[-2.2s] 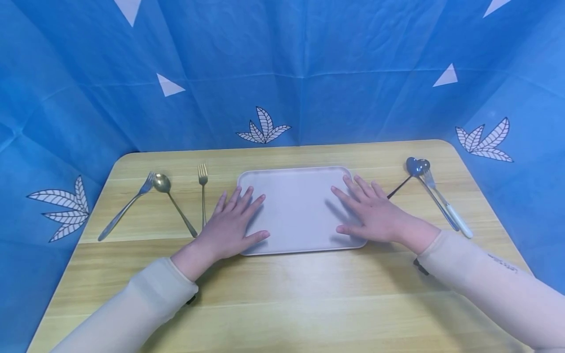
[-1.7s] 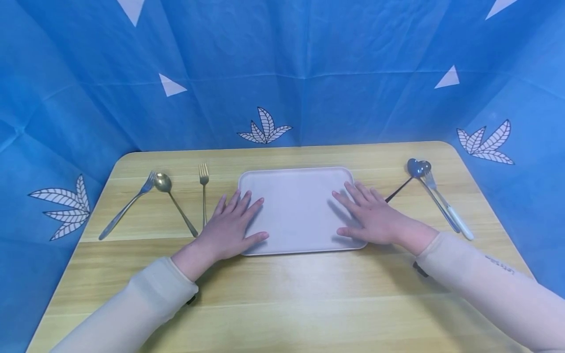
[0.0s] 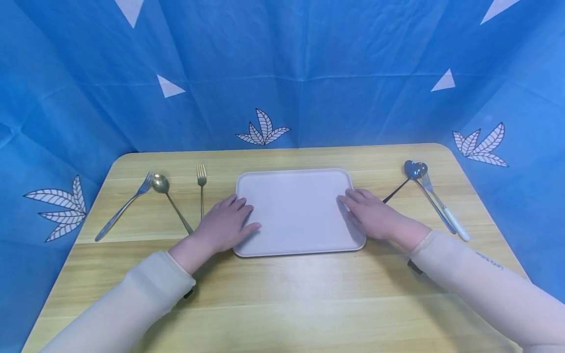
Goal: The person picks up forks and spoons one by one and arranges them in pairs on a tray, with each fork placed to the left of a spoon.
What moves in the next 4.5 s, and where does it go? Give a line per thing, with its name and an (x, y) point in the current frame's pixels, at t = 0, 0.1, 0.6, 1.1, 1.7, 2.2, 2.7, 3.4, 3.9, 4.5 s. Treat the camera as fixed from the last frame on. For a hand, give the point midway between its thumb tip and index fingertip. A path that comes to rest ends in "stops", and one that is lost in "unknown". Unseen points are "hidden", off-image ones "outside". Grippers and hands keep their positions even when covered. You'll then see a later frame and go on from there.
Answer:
left hand: (251, 217) (249, 216) (237, 202) (233, 204) (233, 208) (233, 213) (233, 213) (233, 205) (213, 198) (201, 187)
right hand: (341, 205) (342, 205) (346, 199) (350, 198) (351, 201) stops

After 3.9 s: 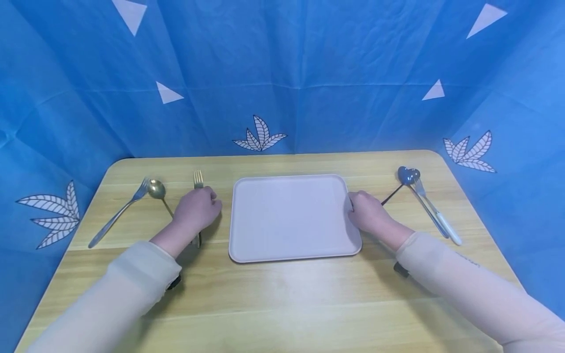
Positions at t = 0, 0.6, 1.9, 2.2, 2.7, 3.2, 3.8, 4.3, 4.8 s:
gold fork: (200, 208) (200, 208) (198, 209) (200, 209) (202, 210) (203, 211) (204, 212) (207, 212) (210, 214)
left hand: (210, 203) (198, 193) (194, 205) (193, 206) (194, 205) (196, 205) (197, 207) (201, 208) (203, 207)

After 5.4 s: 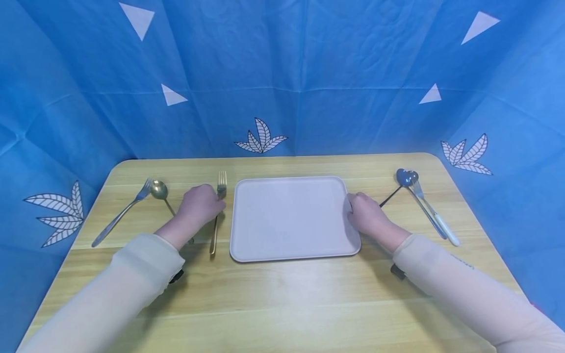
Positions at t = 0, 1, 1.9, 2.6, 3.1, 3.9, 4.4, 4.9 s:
gold fork: (218, 212) (230, 213) (240, 214) (244, 215) stops
left hand: (211, 207) (222, 206) (233, 208) (237, 210) stops

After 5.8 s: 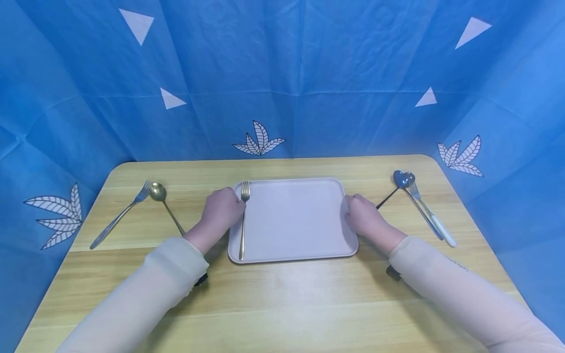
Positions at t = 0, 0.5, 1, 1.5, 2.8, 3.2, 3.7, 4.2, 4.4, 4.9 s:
left hand: (231, 207) (226, 205) (218, 204) (206, 205) (185, 206) (181, 205) (177, 203) (173, 205) (172, 205) (165, 205)

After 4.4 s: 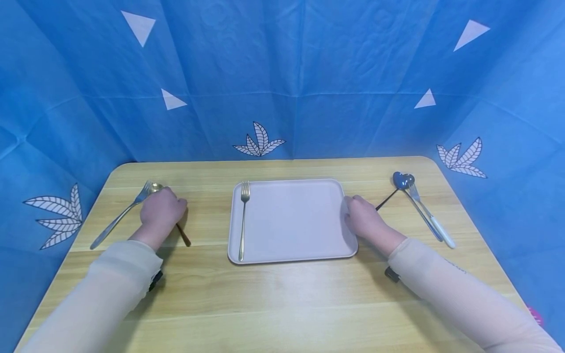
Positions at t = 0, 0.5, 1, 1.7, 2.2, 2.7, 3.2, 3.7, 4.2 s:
left hand: (172, 205) (165, 205) (163, 209) (164, 213) (164, 214) (166, 216) (167, 213) (171, 214) (172, 214)

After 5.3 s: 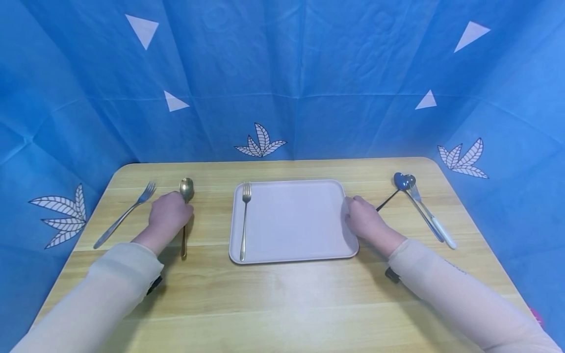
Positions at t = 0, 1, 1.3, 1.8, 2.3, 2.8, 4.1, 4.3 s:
gold spoon: (185, 218) (197, 213) (202, 213) (208, 214) (216, 215) (221, 216) (237, 217) (238, 217)
left hand: (180, 212) (193, 207) (197, 207) (204, 207) (210, 210) (214, 210) (233, 211) (233, 212)

